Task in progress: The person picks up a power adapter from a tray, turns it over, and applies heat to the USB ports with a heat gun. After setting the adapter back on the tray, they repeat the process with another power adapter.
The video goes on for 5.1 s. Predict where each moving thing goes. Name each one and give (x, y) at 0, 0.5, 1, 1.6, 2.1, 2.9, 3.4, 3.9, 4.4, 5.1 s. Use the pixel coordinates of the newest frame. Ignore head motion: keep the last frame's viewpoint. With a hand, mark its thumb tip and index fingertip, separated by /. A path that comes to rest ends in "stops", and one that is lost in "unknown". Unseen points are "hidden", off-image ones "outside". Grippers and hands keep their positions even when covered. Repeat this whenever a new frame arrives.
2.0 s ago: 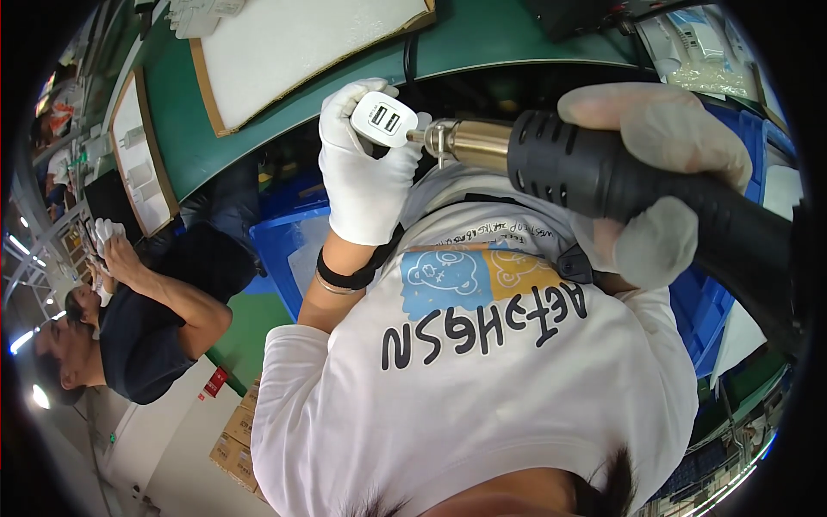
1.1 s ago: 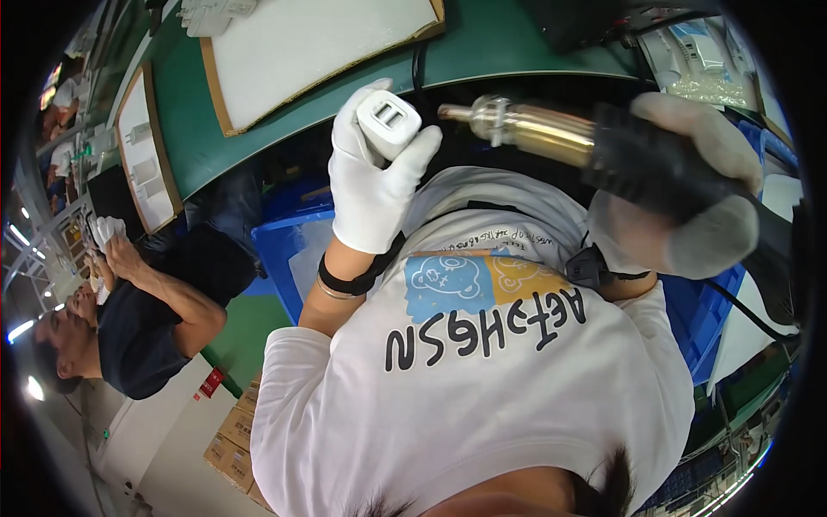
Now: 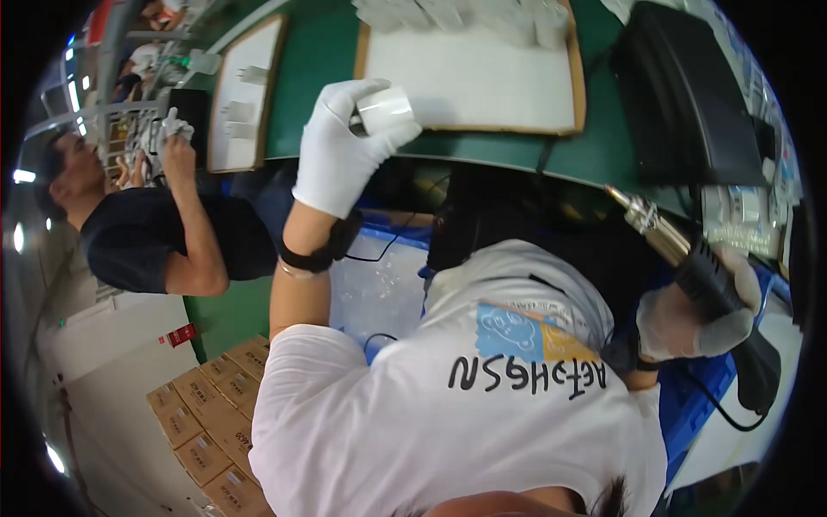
black heat gun: (708, 282) (709, 265) (704, 249) (710, 261) (716, 265) (677, 271) (673, 256) (673, 266) (677, 263) (671, 259)
white USB power adapter: (385, 111) hidden hidden (266, 67) stops
white USB power adapter: hidden hidden hidden (465, 51) (473, 99) (522, 184) (522, 190) (523, 194) (521, 192) hidden
left hand: (403, 125)/(371, 82) (269, 44)/(253, 42) outside (473, 64)/(462, 28) (503, 134)/(484, 75) (536, 216)/(521, 154) (533, 223)/(523, 161) stops
right hand: (748, 334)/(739, 257) (747, 309)/(741, 246) (744, 286)/(738, 233) (744, 307)/(740, 249) (749, 312)/(740, 245) (702, 317)/(705, 242) (681, 307)/(700, 232) (676, 317)/(702, 229) (685, 320)/(702, 237) (692, 306)/(696, 231)

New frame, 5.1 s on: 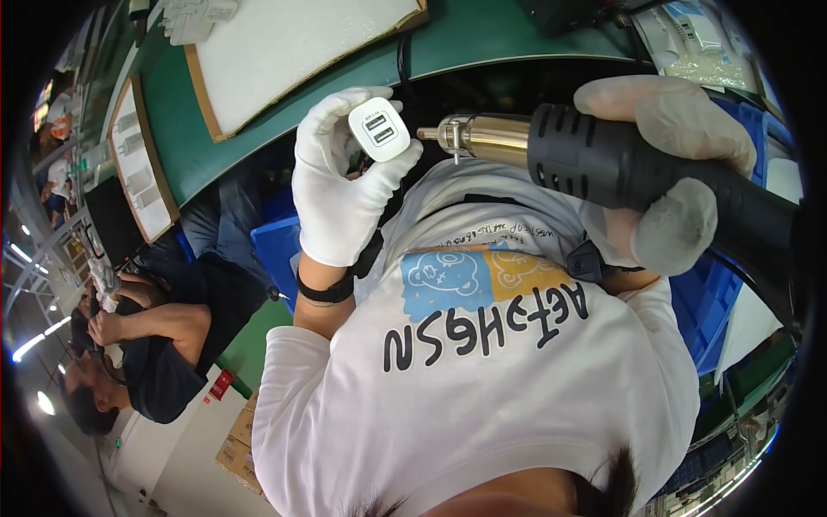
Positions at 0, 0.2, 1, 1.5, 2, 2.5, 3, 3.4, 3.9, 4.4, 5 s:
black heat gun: (620, 164) (623, 168) (621, 164) (611, 160) (609, 150) (602, 184) (603, 154) (590, 166) (603, 155) (595, 169) (707, 115)
white USB power adapter: hidden hidden (378, 131) (375, 130) (376, 127) (369, 125) (360, 128) (363, 134) (368, 139) (370, 126) (359, 124)
right hand: (675, 246)/(656, 102) (666, 260)/(651, 112) (642, 235)/(648, 93) (673, 224)/(642, 93) (667, 205)/(633, 79) (656, 214)/(652, 69) (619, 233)/(658, 85) (621, 238)/(633, 96) (644, 236)/(644, 94) (676, 256)/(650, 100) (779, 250)/(746, 79)

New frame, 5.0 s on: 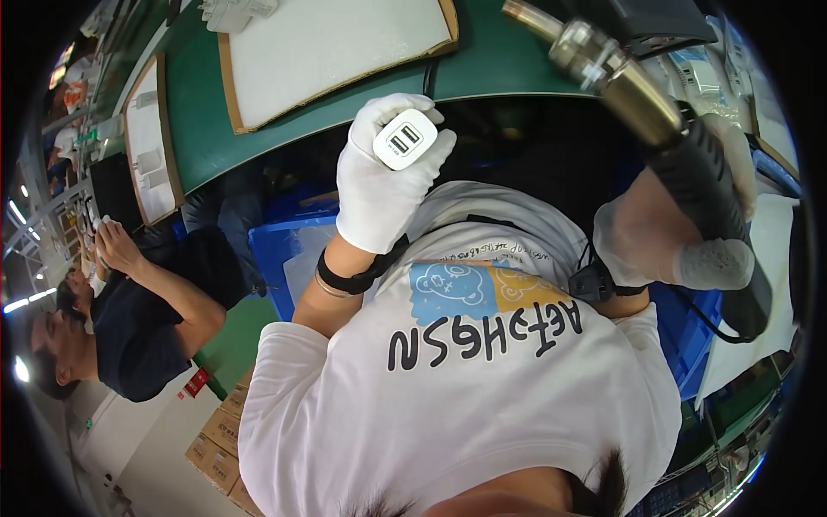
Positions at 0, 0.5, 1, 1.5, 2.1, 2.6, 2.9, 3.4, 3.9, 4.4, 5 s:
black heat gun: (687, 168) (618, 148) (503, 156) (622, 153) (518, 172) (668, 160) (683, 181) (620, 219) (609, 233) (622, 225) (709, 181)
white USB power adapter: (404, 140) (426, 145) (428, 167) (434, 151) (444, 168) (443, 156) (434, 143) (431, 144) (441, 151) (437, 149) (409, 135)
left hand: (449, 140)/(422, 105) (465, 150)/(447, 113) (468, 169)/(460, 134) (477, 160)/(461, 124) (475, 171)/(469, 139) (481, 167)/(468, 131) (463, 149)/(447, 114) (442, 152)/(436, 117) (451, 155)/(451, 120) (466, 161)/(453, 117) (455, 148)/(416, 95)
right hand: (736, 261)/(726, 140) (579, 196)/(641, 78) (455, 165)/(438, 117) (554, 151)/(602, 69) (466, 197)/(441, 136) (696, 132)/(596, 55) (731, 254)/(688, 132) (652, 308)/(641, 183) (625, 294)/(622, 176) (646, 288)/(642, 175) (755, 241)/(723, 150)

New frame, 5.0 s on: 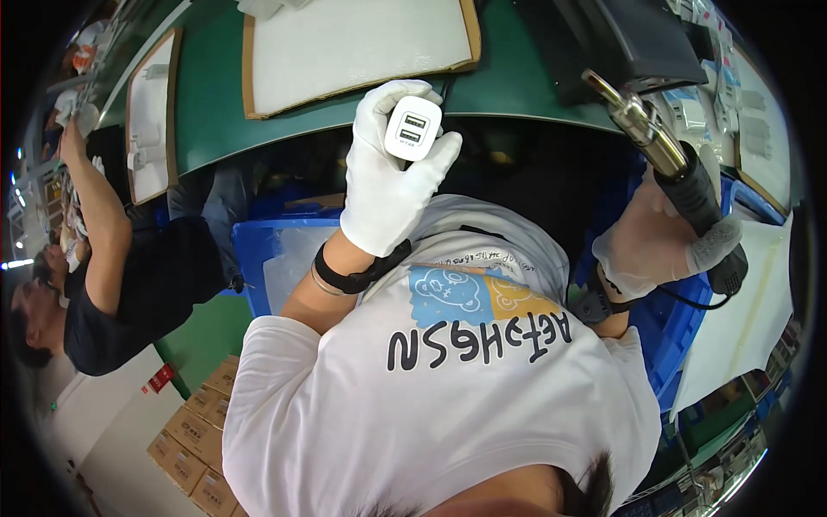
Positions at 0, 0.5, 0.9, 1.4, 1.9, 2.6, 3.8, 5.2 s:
black heat gun: (689, 187) (690, 177) (697, 192) (695, 207) (656, 191) (582, 181) (574, 160) (581, 161)
white USB power adapter: (412, 128) (414, 106) (416, 112) (424, 128) (443, 138) (500, 155) (496, 139) (492, 135)
left hand: (453, 145)/(423, 92) (457, 121)/(403, 81) (458, 125)/(407, 82) (469, 147)/(435, 95) (483, 162)/(456, 87) (477, 171)/(494, 85) (461, 121)/(486, 80) (483, 165)/(485, 82)
right hand: (734, 240)/(702, 160) (730, 198)/(700, 149) (735, 214)/(702, 182) (734, 258)/(708, 163) (627, 236)/(677, 151) (514, 213)/(542, 151) (526, 214)/(555, 138) (543, 242)/(585, 130)

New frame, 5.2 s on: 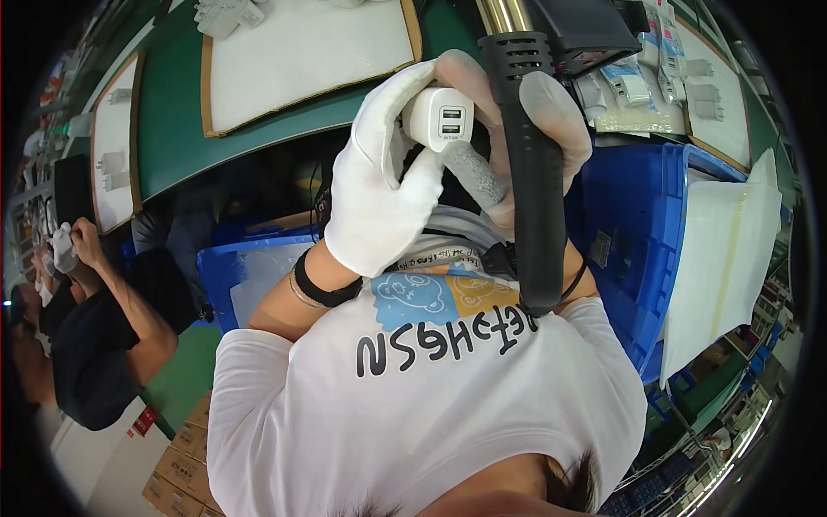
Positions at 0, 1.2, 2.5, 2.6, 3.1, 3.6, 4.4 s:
black heat gun: (530, 129) (654, 168) (646, 163) (649, 161) (659, 171) (642, 155) (615, 153)
white USB power adapter: (441, 119) (384, 128) (372, 114) (369, 110) (355, 82) (307, 74) (300, 73)
left hand: (436, 154)/(431, 72) (418, 143)/(388, 85) (424, 133)/(388, 84) (425, 125)/(384, 78) (405, 92)/(370, 51) (353, 67)/(308, 51) (345, 66)/(291, 57)
right hand: (503, 215)/(530, 99) (702, 247)/(668, 187) (704, 230)/(666, 155) (708, 229)/(670, 151) (710, 234)/(676, 140) (699, 208)/(659, 124) (669, 214)/(636, 134)

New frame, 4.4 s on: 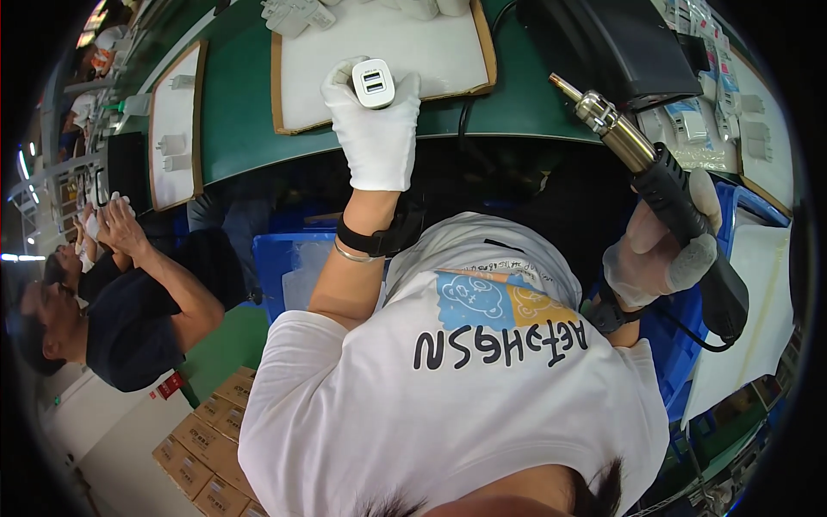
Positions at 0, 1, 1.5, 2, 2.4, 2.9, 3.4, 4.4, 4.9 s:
white USB power adapter: (372, 83) (368, 90) (375, 98) (387, 99) (401, 106) (396, 107) (390, 93) (181, 119) (177, 114)
left hand: (417, 80)/(364, 65) (424, 85)/(364, 60) (429, 91)/(377, 62) (436, 93)/(388, 66) (382, 79)/(404, 73) (361, 75)/(412, 64) (441, 111)/(386, 53) (178, 119)/(181, 105) (302, 14)/outside
right hand: (709, 262)/(689, 176) (704, 258)/(678, 180) (707, 251)/(684, 172) (699, 265)/(686, 183) (696, 257)/(695, 184) (702, 256)/(701, 176) (699, 255)/(700, 183) (685, 255)/(688, 192) (669, 258)/(674, 190)

